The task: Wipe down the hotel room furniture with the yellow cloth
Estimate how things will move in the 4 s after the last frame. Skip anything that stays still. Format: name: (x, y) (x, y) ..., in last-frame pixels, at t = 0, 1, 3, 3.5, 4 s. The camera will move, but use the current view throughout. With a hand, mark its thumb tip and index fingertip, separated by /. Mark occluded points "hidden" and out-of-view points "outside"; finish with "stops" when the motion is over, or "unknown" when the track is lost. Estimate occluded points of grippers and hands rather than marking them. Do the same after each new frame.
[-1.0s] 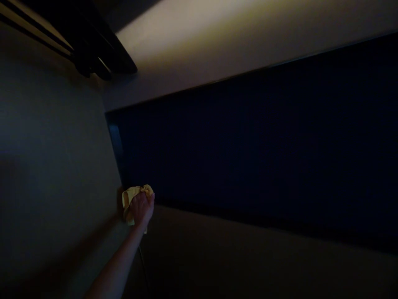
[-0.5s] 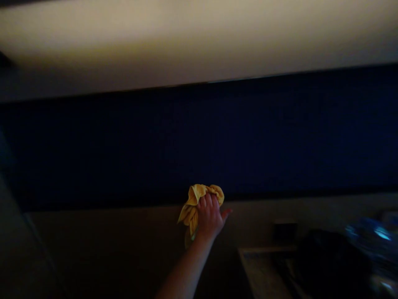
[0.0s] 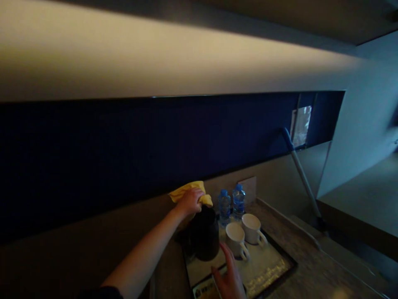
yellow cloth: (192, 194) (202, 223) (297, 231) (277, 211) (299, 233)
left hand: (200, 202)/(204, 198) (206, 239)/(210, 231) (300, 229)/(288, 220) (279, 207)/(270, 204) (266, 189)/(255, 181)

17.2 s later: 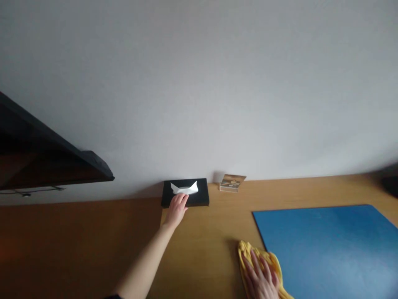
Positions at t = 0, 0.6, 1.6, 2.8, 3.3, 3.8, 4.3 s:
yellow cloth: (258, 264) (192, 204) hidden (283, 293) (183, 280) (230, 272) (262, 250)
black tissue box: (185, 193) (129, 237) (196, 250) (195, 251) (199, 245) (194, 249) (197, 251)
left hand: (185, 209)/(188, 197) (134, 246)/(133, 236) (196, 269)/(197, 257) (185, 269)/(195, 259) (190, 239)/(186, 242) (190, 242)/(186, 244) (182, 257)/(180, 258)
right hand: (244, 264)/(241, 247) (174, 206)/(173, 197) unknown

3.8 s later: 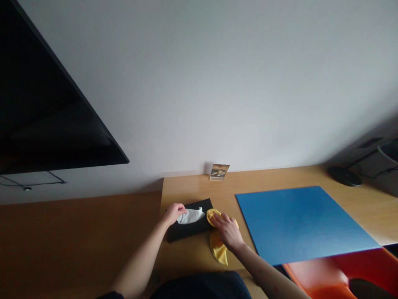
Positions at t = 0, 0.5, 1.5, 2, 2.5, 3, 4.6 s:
yellow cloth: (218, 237) (242, 220) (242, 220) (242, 220) (242, 220) (242, 220) (248, 261)
black tissue box: (190, 219) (192, 219) (191, 217) (192, 217) (192, 218) (185, 199) (185, 180)
left hand: (187, 212)/(184, 215) (182, 218)/(180, 221) (196, 212)/(197, 215) (182, 222)/(181, 217) (183, 217)/(184, 219) (176, 214)/(173, 196) (185, 230)/(174, 219)
right hand: (222, 226)/(211, 217) (195, 232)/(191, 213) (207, 219)/(209, 206) (208, 221)/(214, 208) (192, 211)/(193, 210) unknown

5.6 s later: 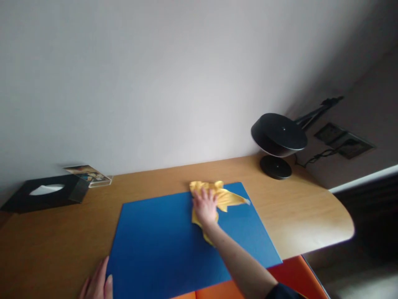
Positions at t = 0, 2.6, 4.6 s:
yellow cloth: (213, 202) (283, 158) hidden
black desk lamp: (286, 143) (286, 143) (308, 121)
left hand: (111, 277)/(106, 257) (268, 173)/(255, 164) (369, 73)/(369, 77)
right hand: (195, 202)/(195, 193) (272, 160)/(265, 158) unknown

